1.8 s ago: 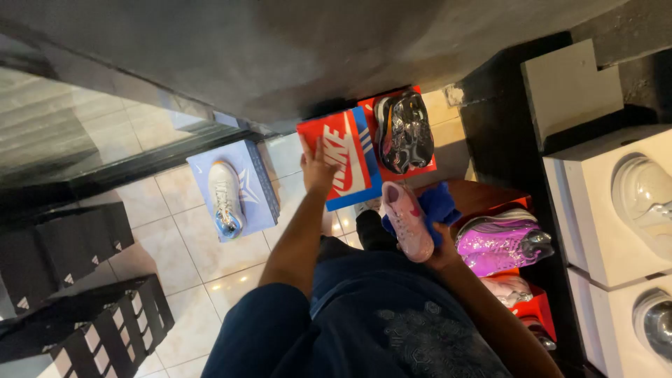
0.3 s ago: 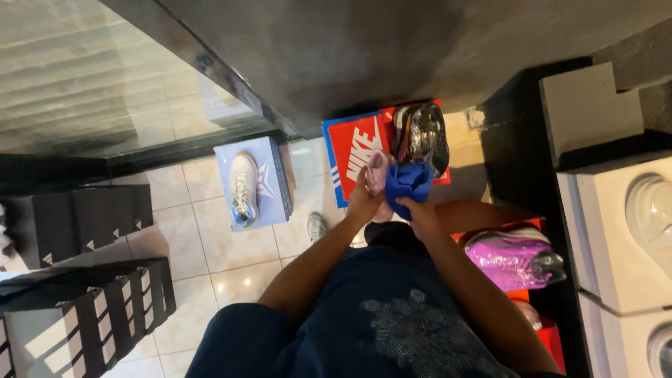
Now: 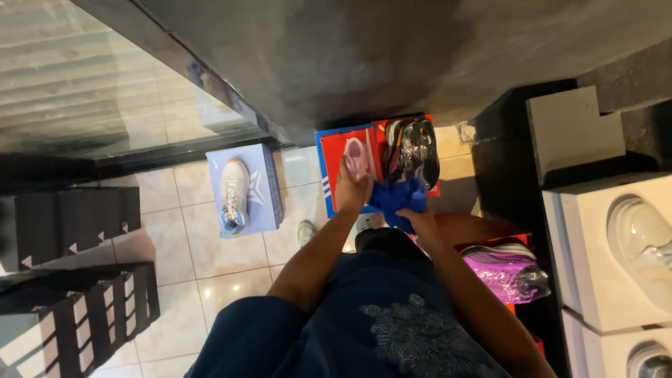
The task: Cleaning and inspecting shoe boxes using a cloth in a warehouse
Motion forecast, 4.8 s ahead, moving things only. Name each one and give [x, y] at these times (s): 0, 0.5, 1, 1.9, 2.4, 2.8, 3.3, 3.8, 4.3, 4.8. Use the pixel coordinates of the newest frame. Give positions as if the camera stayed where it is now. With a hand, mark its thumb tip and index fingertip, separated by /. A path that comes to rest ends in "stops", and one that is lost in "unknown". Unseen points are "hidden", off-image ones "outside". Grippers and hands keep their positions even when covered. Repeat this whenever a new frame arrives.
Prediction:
blue cleaning cloth: [399, 201] [385, 216] [348, 251] outside outside outside outside outside outside outside
small pink sneaker with pink swoosh: [358, 166] [354, 165] [334, 199] hidden hidden hidden hidden hidden hidden hidden
left hand: [368, 175]/[344, 156] [353, 167]/[328, 158] [329, 272]/[313, 254] outside outside outside outside outside outside outside
right hand: [394, 212]/[409, 202] [395, 232]/[388, 207] [376, 225]/[356, 219] outside outside outside outside outside outside outside

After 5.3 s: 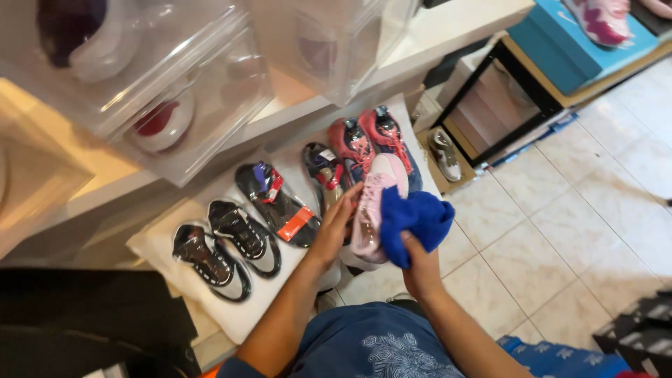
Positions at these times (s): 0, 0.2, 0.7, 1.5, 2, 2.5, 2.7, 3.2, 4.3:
blue cleaning cloth: [414, 223] [387, 251] [360, 254] [347, 246] [375, 256] [554, 352] outside outside outside
small pink sneaker with dark swoosh: [377, 207] [374, 199] [345, 216] [288, 183] [302, 186] [360, 216] hidden hidden hidden
left hand: [349, 201]/[363, 184] [367, 233]/[354, 189] [319, 249]/[331, 223] [308, 209]/[296, 181] [315, 213]/[303, 185] [474, 279]/[481, 259] [535, 321]/[550, 310] [614, 347]/[628, 344] outside
right hand: [404, 237]/[411, 215] [376, 253]/[396, 228] [369, 234]/[379, 214] [342, 249]/[354, 245] [373, 257]/[379, 253] [564, 353]/[559, 347] outside outside outside

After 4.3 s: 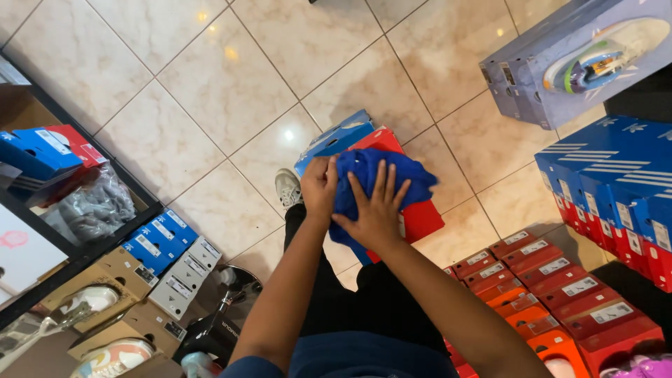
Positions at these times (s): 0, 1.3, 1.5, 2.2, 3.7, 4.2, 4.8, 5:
blue cleaning cloth: [380, 184] [385, 204] [386, 210] [394, 153] [345, 208] [378, 185] [399, 235] [403, 241]
red Nike shoe box: [394, 194] [381, 190] [373, 189] [381, 196] [372, 191] stops
left hand: [333, 160]/[339, 163] [329, 157]/[336, 147] [384, 251]/[390, 209] [387, 136]/[375, 128] [340, 183]/[313, 168] [338, 179]/[341, 160] [351, 135]/[336, 147] [349, 134]/[335, 147]
right hand: [331, 215]/[350, 173] [357, 241]/[349, 204] [371, 235]/[407, 190] [386, 216]/[420, 177] [404, 207]/[410, 183] [374, 223]/[405, 188] [409, 231]/[432, 223] [396, 225]/[420, 219]

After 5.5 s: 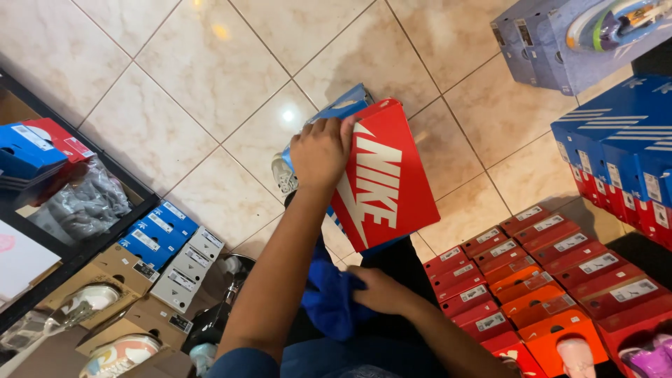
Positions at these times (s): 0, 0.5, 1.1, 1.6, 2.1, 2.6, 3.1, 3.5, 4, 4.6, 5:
blue cleaning cloth: [332, 296] [456, 246] [476, 220] [483, 165] [370, 132] [390, 124] [474, 326] [438, 259] [454, 286] outside outside
red Nike shoe box: [380, 175] [386, 193] [407, 185] [369, 175] [354, 172] [345, 174] [378, 232] [399, 212] [386, 306] outside outside
left hand: [350, 117]/[335, 130] [331, 169]/[336, 136] [368, 200]/[379, 123] [282, 118]/[283, 113] [248, 133]/[272, 124] [247, 138]/[273, 124] [226, 229]/[311, 204] [369, 225]/[348, 183] [350, 350]/[326, 310] outside outside
right hand: [357, 296]/[345, 276] [462, 228]/[456, 185] [482, 186]/[436, 168] [480, 172]/[524, 154] [345, 160]/[343, 136] [361, 145]/[375, 113] [503, 315]/[457, 298] [425, 230]/[421, 212] [440, 282]/[423, 248] outside outside

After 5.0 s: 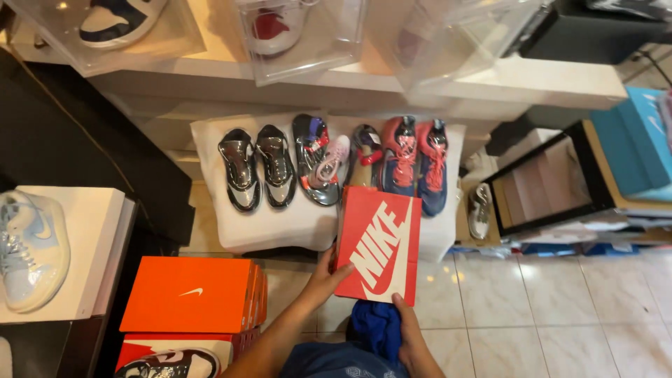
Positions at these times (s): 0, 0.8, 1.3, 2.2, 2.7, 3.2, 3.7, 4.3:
blue cleaning cloth: [376, 328] [389, 239] [335, 202] [346, 223] [330, 217] [323, 215] [326, 210] [335, 212]
small pink sneaker with dark swoosh: [331, 161] [324, 157] [292, 134] [327, 128] [265, 118] [263, 115] [257, 114] [257, 113]
red Nike shoe box: [379, 245] [378, 162] [320, 130] stops
left hand: [349, 266]/[343, 245] [325, 178]/[311, 161] [300, 163]/[280, 148] [325, 154]/[314, 131] [276, 137]/[252, 121] [276, 137]/[255, 117] [273, 131]/[251, 109] [269, 130]/[250, 113]
right hand: [397, 296]/[382, 296] [403, 211]/[393, 216] [341, 169]/[347, 175] [344, 198]/[347, 196] [325, 193]/[327, 191] [318, 191]/[322, 190] [322, 186]/[326, 185] [335, 188]/[338, 186]

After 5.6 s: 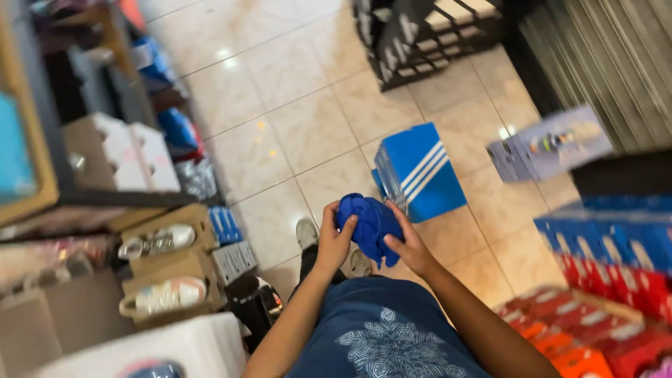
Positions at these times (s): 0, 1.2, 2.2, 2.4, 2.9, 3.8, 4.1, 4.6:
blue cleaning cloth: [369, 225] [445, 135] [454, 156] [436, 136] [447, 146] [437, 208] [431, 188] [444, 209]
blue Adidas shoe box: [423, 173] [445, 143] [438, 134] [436, 139] [442, 150] [449, 149] [450, 155] [448, 159]
left hand: [353, 216]/[344, 202] [396, 139]/[397, 135] [417, 142]/[406, 130] [414, 144]/[404, 132] [411, 145]/[402, 134] [413, 141]/[407, 136] [413, 143]/[405, 136] [414, 147]/[405, 137]
right hand: [381, 237]/[386, 202] [440, 159]/[461, 146] [453, 145]/[444, 148] [440, 135]/[436, 135] [428, 128]/[437, 126] [404, 202]/[420, 191] [397, 173]/[404, 158] [453, 210]/[454, 222]

